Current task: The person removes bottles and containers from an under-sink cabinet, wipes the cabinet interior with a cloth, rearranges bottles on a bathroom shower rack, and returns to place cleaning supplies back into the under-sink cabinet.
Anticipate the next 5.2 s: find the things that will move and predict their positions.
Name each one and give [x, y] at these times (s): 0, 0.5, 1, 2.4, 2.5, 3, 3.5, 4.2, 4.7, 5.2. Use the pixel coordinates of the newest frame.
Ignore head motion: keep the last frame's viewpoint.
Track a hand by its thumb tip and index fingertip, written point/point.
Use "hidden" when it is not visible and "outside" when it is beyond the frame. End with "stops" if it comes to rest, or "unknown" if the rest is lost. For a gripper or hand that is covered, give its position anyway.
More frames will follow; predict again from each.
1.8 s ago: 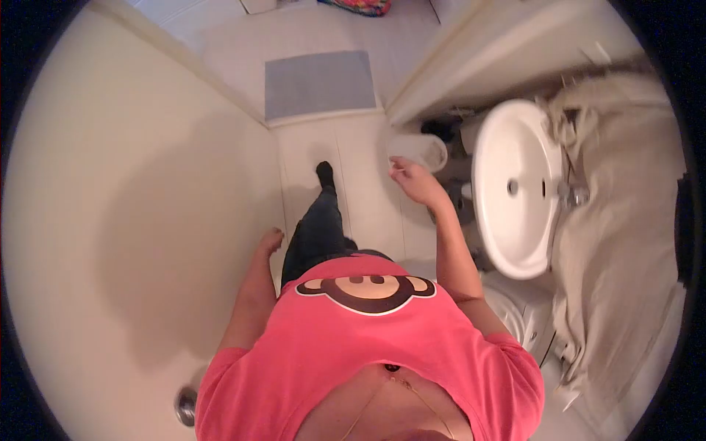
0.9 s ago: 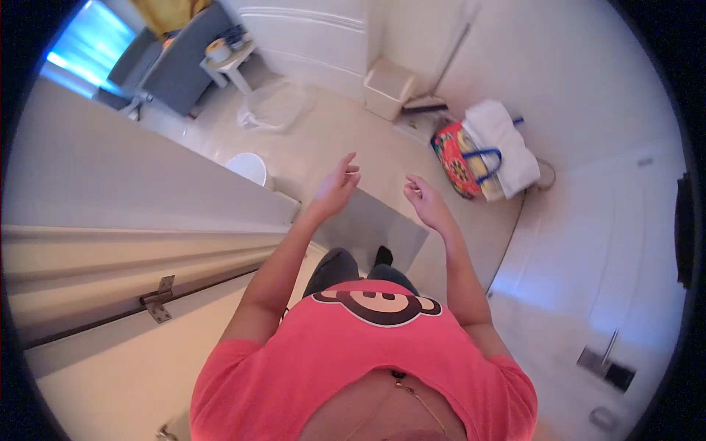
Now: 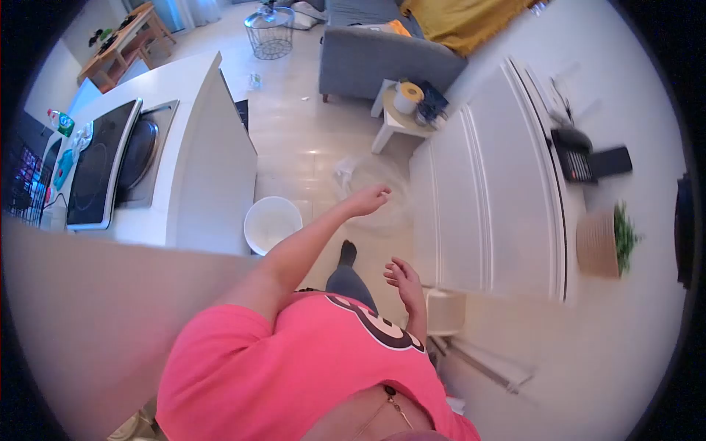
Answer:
left hand: [384, 198]/[386, 191] [299, 115]/[298, 115] [279, 24]/[279, 27] [146, 42]/[146, 45] [136, 48]/[136, 52] [112, 85]/[111, 88] [84, 109]/[79, 113] stops
right hand: [393, 267]/[391, 260] [364, 79]/[361, 80] [297, 16]/[294, 21] [141, 33]/[141, 38] [131, 40]/[131, 45] [100, 74]/[99, 79] [71, 118]/[66, 123] stops

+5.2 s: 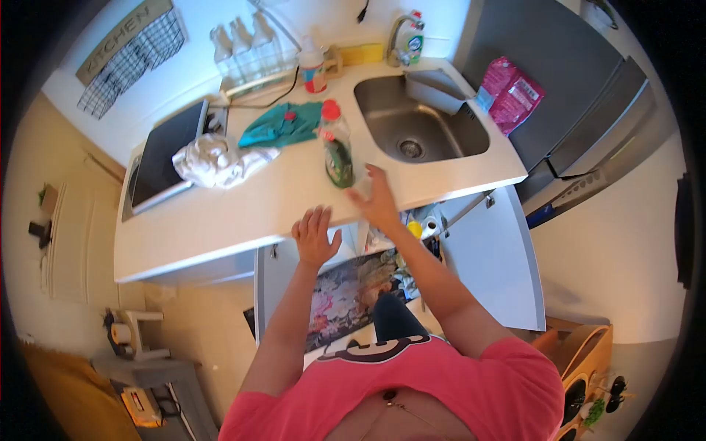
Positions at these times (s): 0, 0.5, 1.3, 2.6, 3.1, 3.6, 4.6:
green dish soap bottle with red cap: [336, 151] [336, 151] [329, 144] [279, 177] [300, 143] [309, 136] [273, 145]
fuller green dish soap bottle with red cap: [410, 41] [410, 41] [429, 42] [386, 85] [437, 39] [413, 35] [412, 32]
left hand: [338, 229]/[328, 210] [338, 202]/[316, 188] [364, 157]/[306, 142] [297, 178]/[259, 184] [313, 148]/[287, 146] [323, 146]/[297, 137] [283, 153]/[261, 152]
right hand: [352, 189]/[367, 169] [368, 153]/[356, 138] [426, 21]/[436, 24] [389, 78]/[381, 70] [433, 33]/[438, 29] [406, 49]/[426, 39] [371, 118]/[361, 111]

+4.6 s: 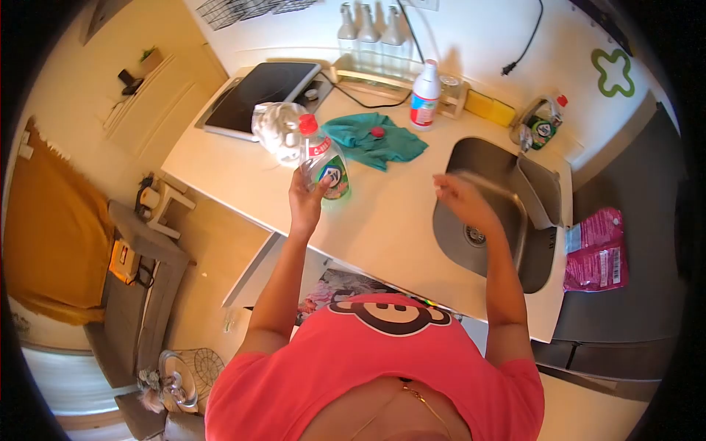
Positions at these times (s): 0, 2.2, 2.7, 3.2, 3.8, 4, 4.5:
white gallon jug: hidden [368, 393] [368, 393] [368, 393] [371, 395] [371, 394] [364, 336]

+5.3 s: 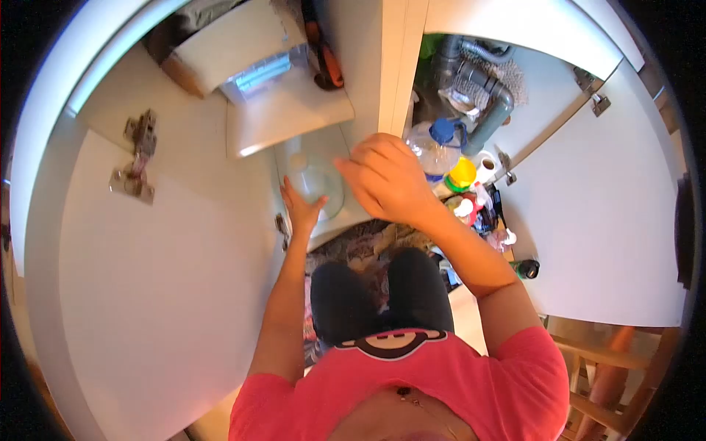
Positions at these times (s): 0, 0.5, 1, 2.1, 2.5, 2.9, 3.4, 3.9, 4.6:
white gallon jug with label: [523, 361] [523, 361] hidden [503, 348] [411, 272] [312, 202] [291, 151] stops
left hand: [323, 196]/[283, 178] [314, 130]/[287, 112] [329, 193]/[306, 189] [358, 231]/[357, 224] [327, 242]/[332, 234] [291, 217]/[314, 205] [260, 146]/[278, 142] [296, 192]/[305, 193] [336, 236]/[342, 235]
right hand: [354, 183]/[342, 164] [368, 146]/[360, 144] [375, 163]/[367, 158] [523, 337]/[535, 330] [420, 286]/[426, 254] [315, 192]/[310, 175] [351, 160]/[353, 151] [352, 178]/[362, 171] [452, 225]/[472, 214]

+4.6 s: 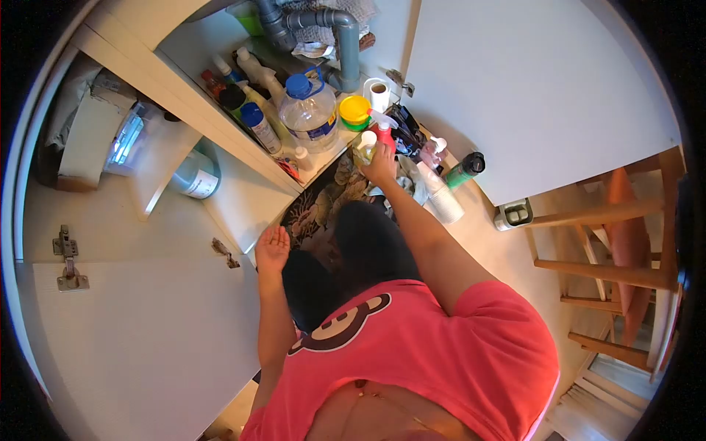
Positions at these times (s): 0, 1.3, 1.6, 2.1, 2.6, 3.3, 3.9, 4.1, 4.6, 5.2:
yellow pump bottle: [365, 150] [214, 219] [210, 224] stops
red spray bottle: [384, 135] [370, 145] [363, 153] [286, 227] [244, 201] [240, 175] hidden hidden hidden hidden
left hand: [263, 232]/[269, 227] [222, 219]/[199, 227] [234, 226]/[211, 232] [287, 232]/[276, 210] [238, 198]/[225, 190] [245, 169]/[228, 173] [219, 143]/[209, 142] [215, 146]/[207, 146] [222, 160]/[221, 157] [223, 227]/[199, 240]
right hand: [366, 162]/[379, 142] [376, 137]/[383, 127] [376, 145]/[378, 138] [279, 212]/[277, 205] [243, 165]/[240, 139] [232, 154]/[233, 126] [235, 165]/[233, 128] [234, 163]/[234, 130] [235, 165]/[234, 123] [235, 156]/[234, 122]

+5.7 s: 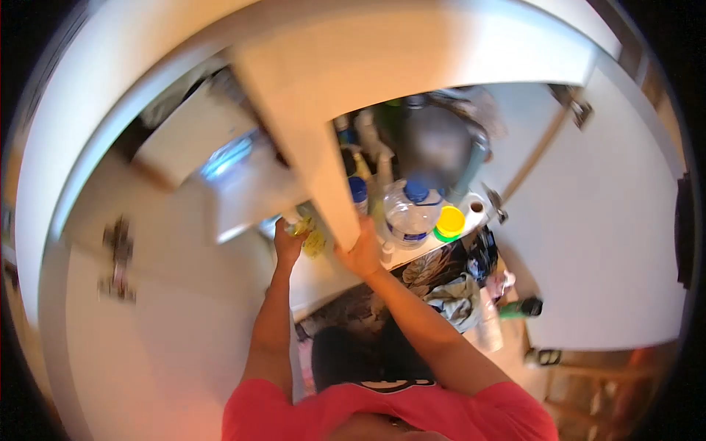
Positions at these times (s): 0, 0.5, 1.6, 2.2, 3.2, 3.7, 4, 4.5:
aerosol can with blue cap: [359, 196] [359, 196] [359, 196] [359, 196] [356, 194] [400, 182] [453, 258] [457, 263]
left hand: [305, 231]/[287, 216] [312, 185]/[300, 175] [316, 294]/[308, 287] [338, 309]/[335, 299] [337, 320]/[336, 314] [343, 314]/[343, 309] [370, 310]/[371, 303] [364, 316]/[364, 309]
right hand: [338, 241]/[351, 206] [335, 245]/[353, 213] [400, 267]/[412, 243] [520, 307]/[539, 293] [352, 202]/[365, 179] [401, 194]/[427, 157] [463, 258]/[479, 228] [453, 267]/[469, 249]

